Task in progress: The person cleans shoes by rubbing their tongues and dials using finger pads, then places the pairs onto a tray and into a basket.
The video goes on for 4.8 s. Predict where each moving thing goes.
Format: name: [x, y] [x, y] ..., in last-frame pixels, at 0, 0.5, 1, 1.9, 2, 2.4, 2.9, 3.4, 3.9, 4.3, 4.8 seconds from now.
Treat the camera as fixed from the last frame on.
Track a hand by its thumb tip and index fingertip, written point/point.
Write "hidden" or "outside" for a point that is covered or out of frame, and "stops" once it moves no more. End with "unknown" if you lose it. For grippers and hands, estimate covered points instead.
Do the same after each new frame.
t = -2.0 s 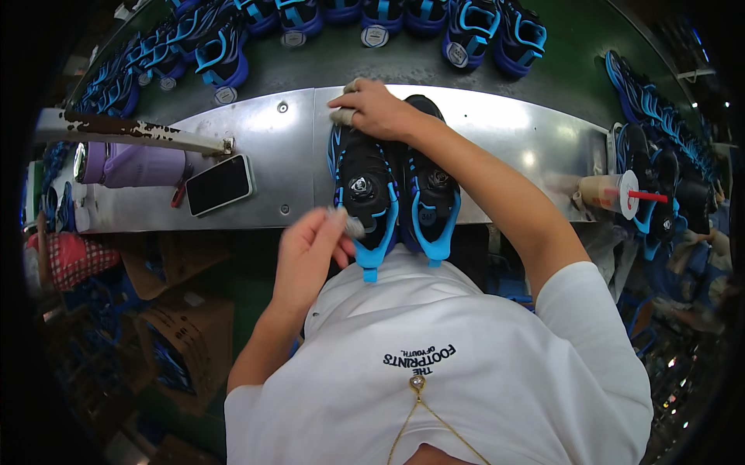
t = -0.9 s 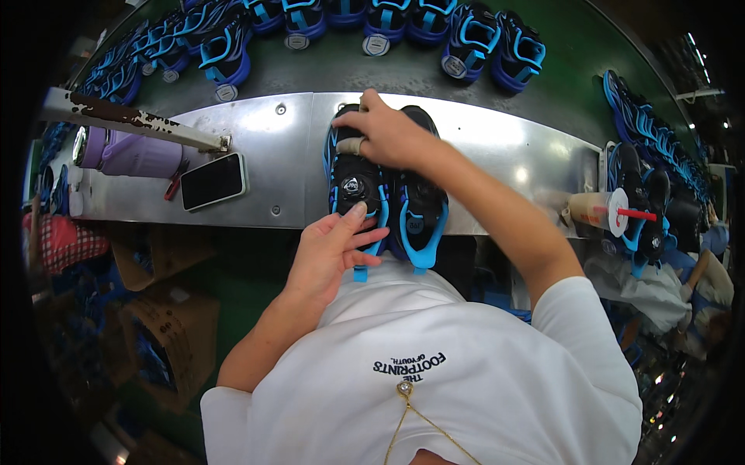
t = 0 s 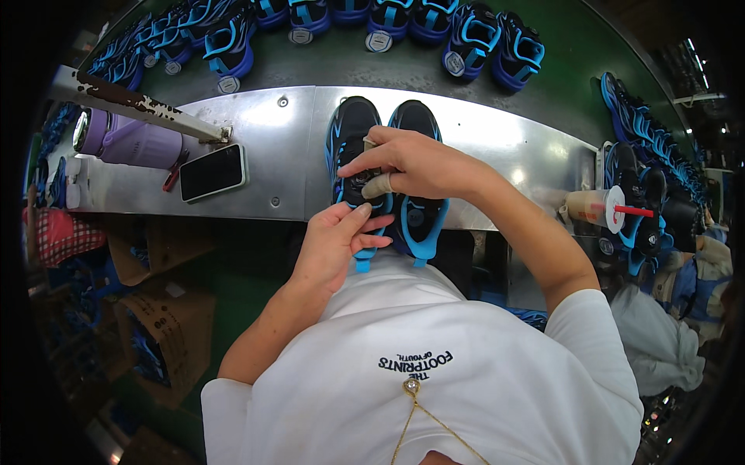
black and blue sneaker: [356, 180] [358, 174] [357, 176] [358, 178] [358, 179] [357, 182] [358, 182] [353, 176] [320, 144] [258, 69] [265, 69]
black and blue sneaker: [418, 180] [418, 180] [418, 180] [418, 180] [418, 180] [418, 180] [416, 183] [412, 173] [384, 146] [307, 67] [312, 73]
left hand: [368, 206]/[379, 203] [370, 201]/[381, 203] [367, 203]/[381, 205] [378, 187]/[351, 177] [374, 190]/[357, 173] [361, 198]/[352, 178] [364, 225]/[353, 190] [348, 217]/[344, 190] [374, 214]/[362, 185] [282, 118]/[277, 91] [605, 224]/[629, 112]
right hand: [373, 186]/[352, 169] [371, 190]/[357, 171] [368, 188]/[358, 164] [374, 199]/[369, 159] [370, 204]/[365, 158] [377, 200]/[372, 162] [433, 181]/[430, 157] [458, 175]/[452, 153] [443, 198]/[437, 179] [441, 206]/[433, 188] [561, 223]/[558, 205]

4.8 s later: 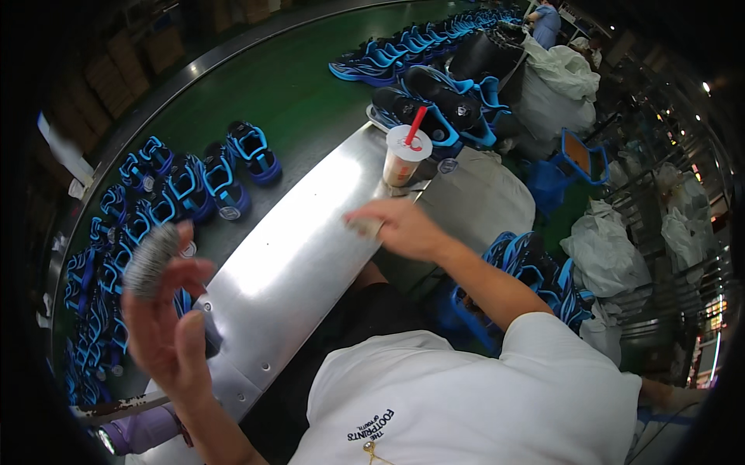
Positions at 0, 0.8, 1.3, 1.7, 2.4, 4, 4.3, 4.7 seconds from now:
black and blue sneaker: [410, 116] [410, 116] [410, 116] [412, 109] [244, 314] [252, 325] stops
black and blue sneaker: [448, 99] [448, 99] [442, 104] [438, 88] [289, 285] [289, 291] [290, 294] [295, 296]
left hand: [185, 314]/[164, 239] [393, 234]/[397, 232] [366, 277]/[374, 276] [363, 275]/[370, 272] [255, 325]/[228, 309] [256, 347]/[248, 326] [259, 342]/[251, 323] [261, 336]/[251, 332]
right hand: [363, 223]/[349, 216] [466, 140]/[470, 126] [447, 164]/[440, 136] [448, 126]/[451, 115] [298, 349]/[286, 332] [301, 321]/[271, 303] [297, 332]/[281, 302] [301, 313]/[289, 307]

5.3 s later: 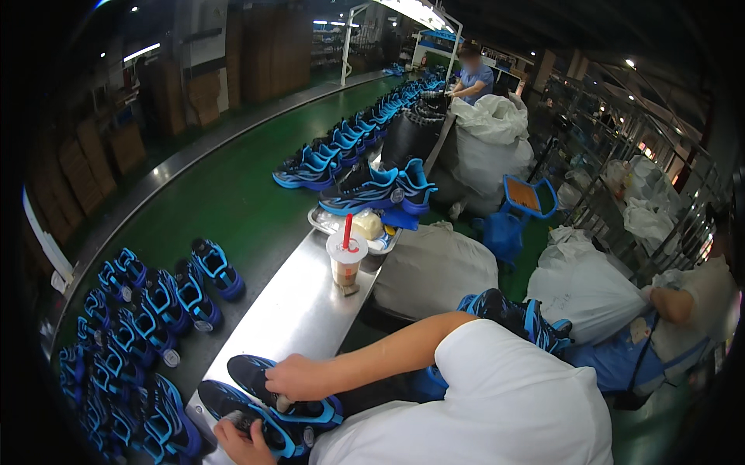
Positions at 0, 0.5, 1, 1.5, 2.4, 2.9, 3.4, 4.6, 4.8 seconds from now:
black and blue sneaker: [242, 416] [244, 429] [244, 429] [244, 429] [244, 429] [244, 429] [250, 428] [268, 408] [269, 412]
black and blue sneaker: [279, 389] [274, 385] [274, 390] [276, 387] [276, 387] [285, 392] [281, 352] [280, 339] [280, 339]
left hand: [251, 423]/[239, 416] [291, 419]/[294, 413] [295, 401]/[309, 394] [297, 395]/[308, 388] [302, 396]/[312, 389] [251, 429]/[240, 427] [258, 427]/[246, 420] [273, 413]/[260, 398] [275, 419]/[261, 406]
right hand: [291, 401]/[275, 392] [293, 391]/[278, 384] [291, 391]/[274, 387] [292, 386]/[275, 383] [293, 390]/[277, 387] [310, 402]/[283, 368] [312, 341]/[272, 326] [226, 386]/[217, 378] [225, 387]/[215, 379]

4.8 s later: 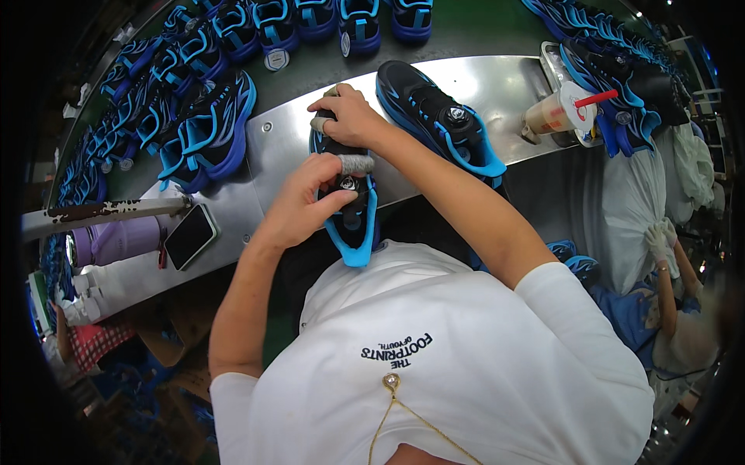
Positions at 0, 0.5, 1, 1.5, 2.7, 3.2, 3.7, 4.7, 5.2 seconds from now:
black and blue sneaker: [346, 184] [346, 183] [346, 181] [345, 177] [340, 174] [392, 148] outside hidden hidden
black and blue sneaker: [441, 122] [441, 122] [441, 122] [441, 122] [441, 122] [438, 112] outside hidden hidden
left hand: [356, 201]/[351, 175] [355, 203]/[362, 173] [328, 193]/[330, 176] [345, 213]/[362, 209] [337, 211]/[354, 206] [416, 212]/[403, 184] [341, 168]/[340, 157] [465, 223]/[457, 233] [517, 320]/[539, 326]
right hand: [316, 125]/[310, 111] [316, 124]/[313, 111] [331, 116]/[325, 107] [341, 194]/[334, 174] [341, 194]/[339, 169] [445, 172]/[432, 130] outside [564, 331]/[565, 326] [550, 379]/[551, 376]

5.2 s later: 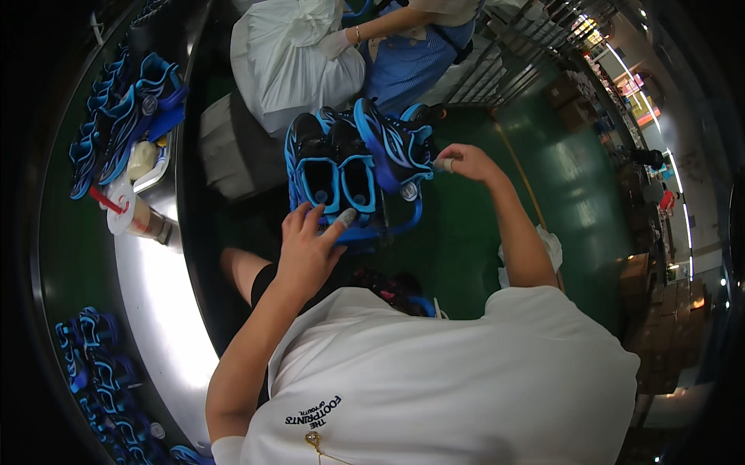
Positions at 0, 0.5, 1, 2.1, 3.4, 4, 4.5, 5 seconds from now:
pair of black and blue sneakers: [331, 166] [321, 172] [323, 171] [192, 426] outside stops
black and blue sneaker: [391, 145] [384, 146] [386, 147] [149, 266] [189, 401] [187, 406] stops
black and blue sneaker: [417, 126] [413, 133] [414, 136] [142, 201] [178, 363] [186, 356] stops
left hand: [333, 250]/[338, 224] [346, 230]/[353, 199] [347, 222]/[352, 197] [231, 445]/[210, 442] [225, 392]/[212, 398] [221, 360]/[211, 368] [210, 361]/[211, 373] [213, 358]/[210, 369]
right hand: [436, 166]/[437, 160] [408, 193]/[417, 169] [405, 179]/[405, 164] [206, 251]/[186, 235] [209, 375]/[190, 380] [194, 345]/[171, 368] [197, 340]/[180, 354] [201, 344]/[177, 358]

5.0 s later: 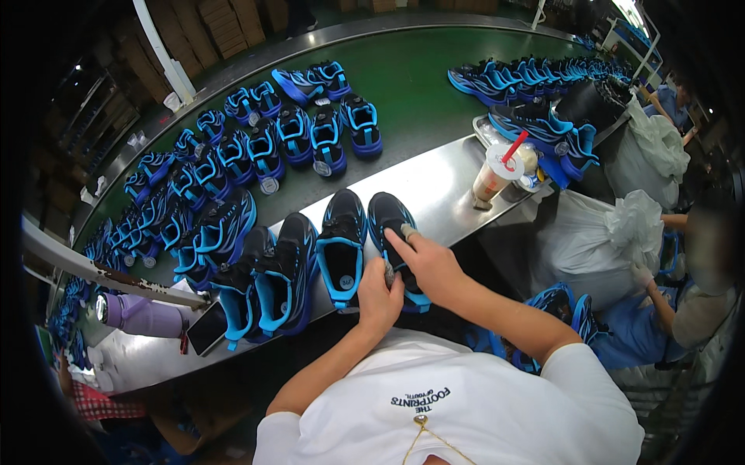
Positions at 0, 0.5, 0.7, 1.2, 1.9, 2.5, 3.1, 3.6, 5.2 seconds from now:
left hand: [397, 277]/[388, 275] [322, 275]/[314, 262] [315, 259]/[314, 249] [323, 260]/[320, 253] [355, 260]/[354, 252] [368, 264]/[372, 258] [371, 253]/[368, 240] [352, 260]/[352, 242] [412, 274]/[422, 278]
right hand: [412, 266]/[393, 240] [350, 262]/[332, 221] [338, 251]/[320, 237] [350, 266]/[331, 252] [397, 265]/[388, 256] [420, 262]/[408, 245] [418, 258]/[412, 242] [403, 268]/[399, 253] [413, 261]/[403, 247]

